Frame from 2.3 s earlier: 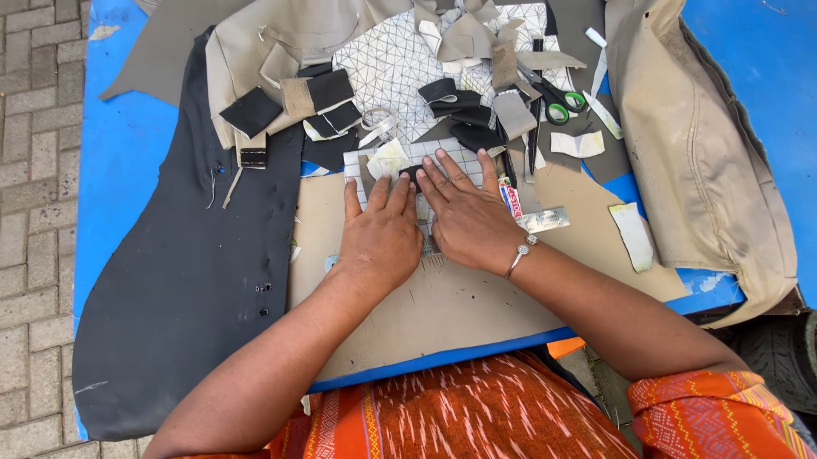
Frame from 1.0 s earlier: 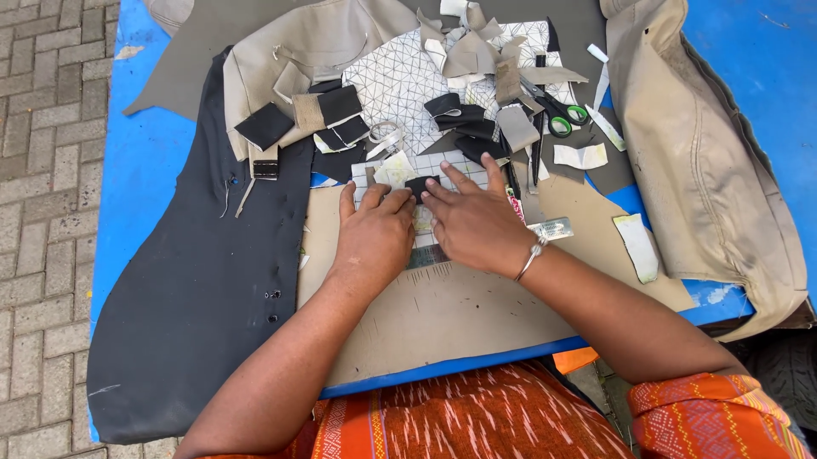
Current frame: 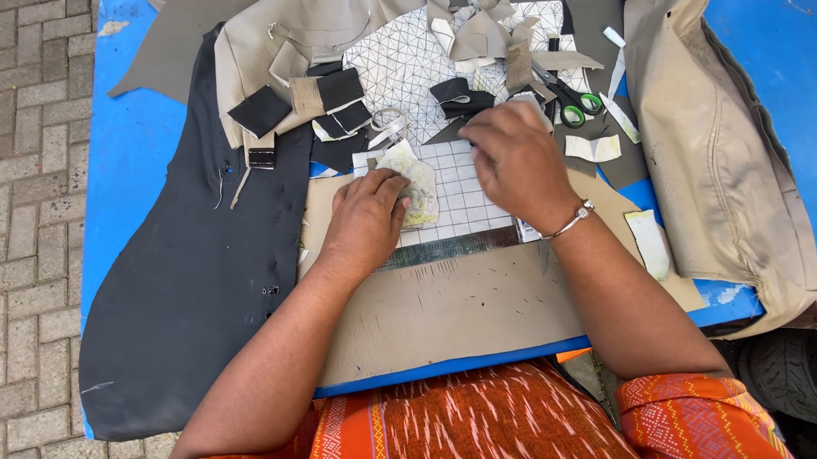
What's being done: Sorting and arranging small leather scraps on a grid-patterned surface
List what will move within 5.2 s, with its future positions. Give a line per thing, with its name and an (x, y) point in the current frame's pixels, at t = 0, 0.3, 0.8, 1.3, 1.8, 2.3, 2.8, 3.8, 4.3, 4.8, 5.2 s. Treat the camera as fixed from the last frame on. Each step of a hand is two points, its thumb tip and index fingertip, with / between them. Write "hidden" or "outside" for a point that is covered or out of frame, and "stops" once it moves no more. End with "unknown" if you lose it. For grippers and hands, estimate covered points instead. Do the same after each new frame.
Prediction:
black leather scrap with white backing: (480, 146) (515, 123) (515, 123) (515, 123) (515, 123) (515, 123) (515, 123) hidden hidden hidden hidden
dark grey leather scrap: (416, 191) (414, 183) (420, 190) (411, 182) (405, 180) (407, 180) (412, 182) (495, 92) (510, 108) stops
light beige-grey leather scrap: (396, 156) (396, 156) (396, 156) (396, 156) (396, 156) (396, 156) (396, 156) (408, 172) (406, 185) (416, 205) (424, 189)
left hand: (405, 201)/(406, 182) (394, 194)/(403, 170) (400, 215)/(412, 197) (443, 246)/(416, 199) (419, 234)/(417, 202) (403, 222)/(413, 199) (400, 218)/(408, 200) (409, 215)/(401, 185) (408, 217)/(401, 170) (423, 222)/(410, 197) (407, 194)/(400, 186)
right hand: (477, 149)/(463, 135) (434, 212)/(430, 192) (430, 183)/(421, 162) (420, 177)/(420, 168) (433, 199)/(413, 177) (441, 211)/(421, 183) (441, 222)/(424, 200) (508, 100)/(504, 93) (418, 198)/(418, 180) (424, 198)/(425, 196) (442, 192)/(431, 170)

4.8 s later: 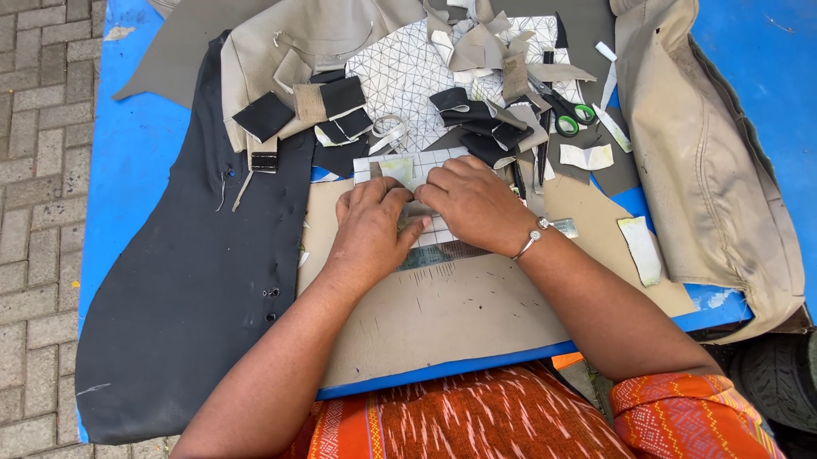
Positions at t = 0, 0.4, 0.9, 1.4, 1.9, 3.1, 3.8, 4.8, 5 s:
light beige-grey leather scrap: (416, 208) (424, 192) (421, 189) (415, 186) (419, 187) (503, 105) (483, 117) stops
black leather scrap with yellow-stained backing: (397, 171) (397, 171) (397, 171) (397, 171) (397, 171) (402, 185) (414, 189) (420, 196) (419, 196)
left hand: (423, 224)/(410, 200) (408, 197)/(400, 189) (437, 249)/(424, 211) (426, 229)/(419, 206) (419, 225)/(418, 205) (407, 217)/(395, 189) (408, 204)/(398, 171) (411, 242)/(421, 219) (410, 246)/(422, 215)
right hand: (425, 201)/(425, 199) (441, 195)/(431, 174) (436, 192)/(433, 174) (440, 207)/(423, 189) (447, 215)/(429, 206) (529, 104)/(519, 84) (431, 197)/(434, 194) (423, 192)/(417, 166) (421, 188)/(416, 163)

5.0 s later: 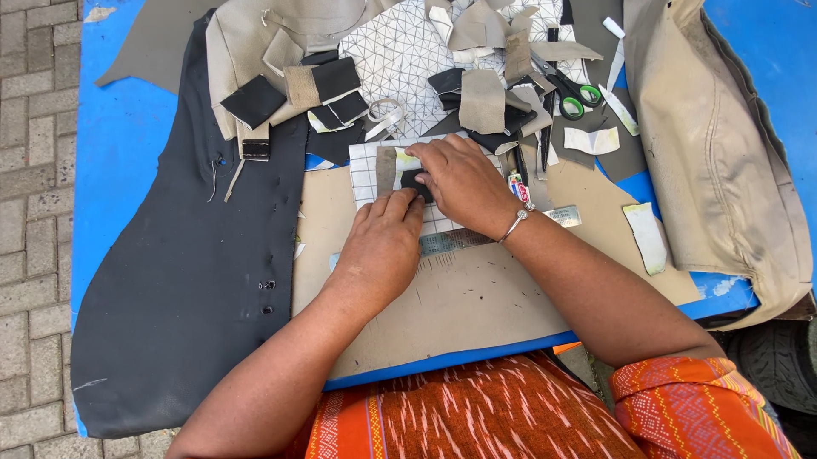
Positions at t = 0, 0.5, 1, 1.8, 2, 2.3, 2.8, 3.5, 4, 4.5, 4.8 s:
light beige-grey leather scrap: (483, 101) (483, 101) (483, 101) (483, 101) (483, 101) (483, 101) (477, 106) (408, 184) stops
black leather scrap with yellow-stained backing: (416, 185) (409, 182) (413, 185) (412, 182) (411, 176) (429, 153) (465, 129) (516, 96) stops
left hand: (407, 237)/(420, 204) (410, 232)/(418, 207) (405, 221)/(412, 202) (405, 209)/(409, 201) (404, 200)/(407, 196) (397, 205)/(396, 182) (400, 209)/(397, 185) (406, 218)/(408, 209) (398, 207)/(405, 202) stops
right hand: (418, 176)/(413, 150) (424, 189)/(411, 181) (436, 193)/(414, 184) (438, 212)/(425, 212) (420, 215)/(417, 188) (441, 157)/(437, 153) (480, 126)/(479, 93) (440, 202)/(419, 196) (433, 208)/(418, 197) (433, 196)/(411, 182) (444, 193)/(418, 185)

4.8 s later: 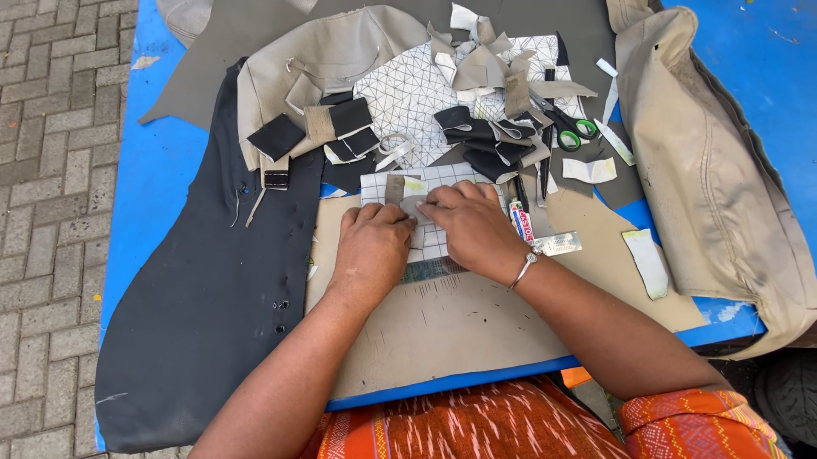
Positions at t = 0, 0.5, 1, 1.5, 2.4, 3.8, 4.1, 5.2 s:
light beige-grey leather scrap: (412, 207) (419, 211) (419, 211) (480, 129) (526, 119) stops
small black leather scrap with white backing: (415, 187) (415, 187) (415, 187) (415, 187) (421, 219) (418, 208) (419, 205) (467, 160)
brownish-grey leather scrap: (394, 190) (394, 190) (394, 190) (394, 190) (403, 205) (401, 191) (401, 191) (411, 204)
left hand: (406, 232)/(412, 226) (405, 226)/(408, 216) (403, 226)/(405, 218) (395, 220)/(396, 196) (390, 219)/(400, 192) (413, 240)/(420, 225) (414, 238)/(419, 223) (402, 226)/(403, 210)
right hand: (449, 218)/(424, 211) (448, 228)/(434, 228) (439, 227)/(433, 228) (500, 136)/(492, 126) (440, 216)/(442, 211) (439, 216)/(426, 212) (440, 224)/(429, 226) (428, 236)/(425, 224)

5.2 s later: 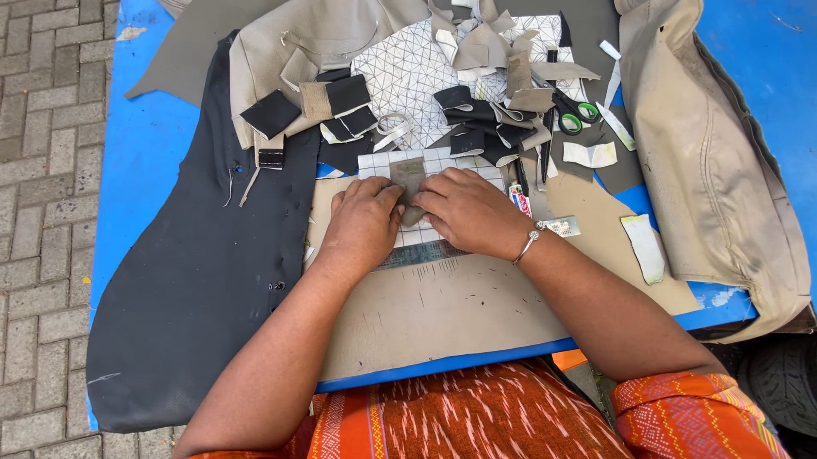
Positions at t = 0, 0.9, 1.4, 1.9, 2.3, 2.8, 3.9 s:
left hand: (399, 209)/(400, 193) (405, 229)/(416, 208) (404, 228)/(415, 210) (404, 228)/(415, 211) (404, 226)/(414, 209) (405, 223)/(415, 210) (353, 176)/(344, 144)
right hand: (426, 218)/(423, 207) (424, 192)/(424, 175) (426, 194)/(425, 188) (426, 195)/(413, 186) (436, 199)/(423, 196) (438, 207)/(430, 212) (429, 209)/(422, 188)

